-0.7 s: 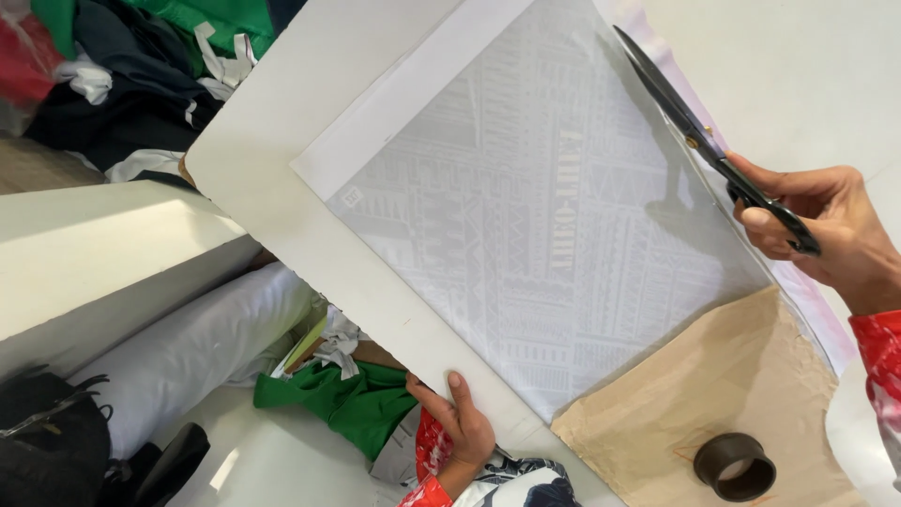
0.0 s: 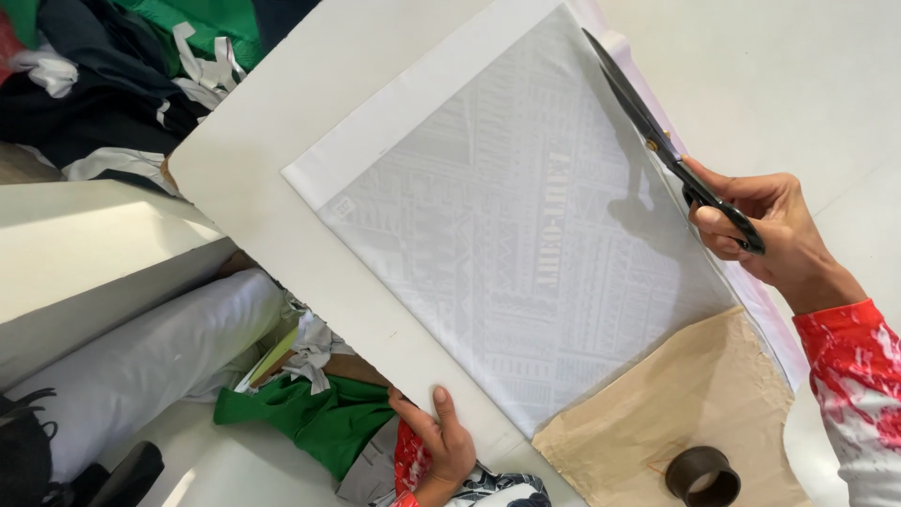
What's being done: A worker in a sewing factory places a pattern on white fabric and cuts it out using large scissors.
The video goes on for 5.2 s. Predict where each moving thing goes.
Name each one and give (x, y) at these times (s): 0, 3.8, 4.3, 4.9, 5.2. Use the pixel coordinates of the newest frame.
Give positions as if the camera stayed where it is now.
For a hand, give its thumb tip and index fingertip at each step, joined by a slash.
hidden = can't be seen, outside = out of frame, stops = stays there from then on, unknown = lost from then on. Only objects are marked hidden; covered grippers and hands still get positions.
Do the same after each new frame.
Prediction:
large black tailor's scissors: (659, 146) (395, 460) (224, 371) (212, 324) (209, 322)
left hand: (436, 391)/(404, 372) (283, 47)/outside (321, 168)/(389, 68) (301, 170)/(361, 116) (304, 164)/(365, 118)
right hand: (700, 217)/(676, 169) outside/(384, 469) (108, 442)/(223, 392) (107, 374)/(201, 349) (106, 382)/(200, 345)

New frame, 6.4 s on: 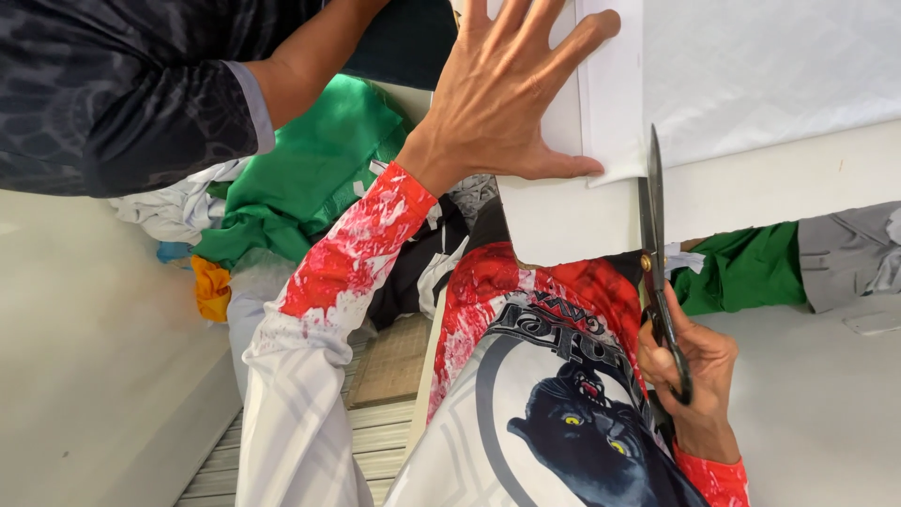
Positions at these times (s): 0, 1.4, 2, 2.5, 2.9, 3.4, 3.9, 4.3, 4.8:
large black tailor's scissors: (652, 263) (649, 178) (656, 120) (656, 61) (660, 16) outside outside outside outside
white fabric edge strip: (614, 77) (614, 77) (614, 77) (614, 77) (614, 77) (614, 77) (614, 77) (614, 77) outside
left hand: (611, 164)/(598, 27) (605, 162)/(588, 33) (607, 168)/(592, 32) (598, 167)/(585, 27) (594, 162)/(581, 25) (592, 160)/(579, 28) (597, 155)/(580, 21) (593, 155)/(579, 31) outside
right hand: (655, 357)/(666, 292) (656, 276)/(665, 210) (663, 225)/(668, 153) (659, 177)/(669, 104) (668, 131)/(674, 64) (680, 68)/(675, 6) (678, 9)/outside outside (708, 19)/outside

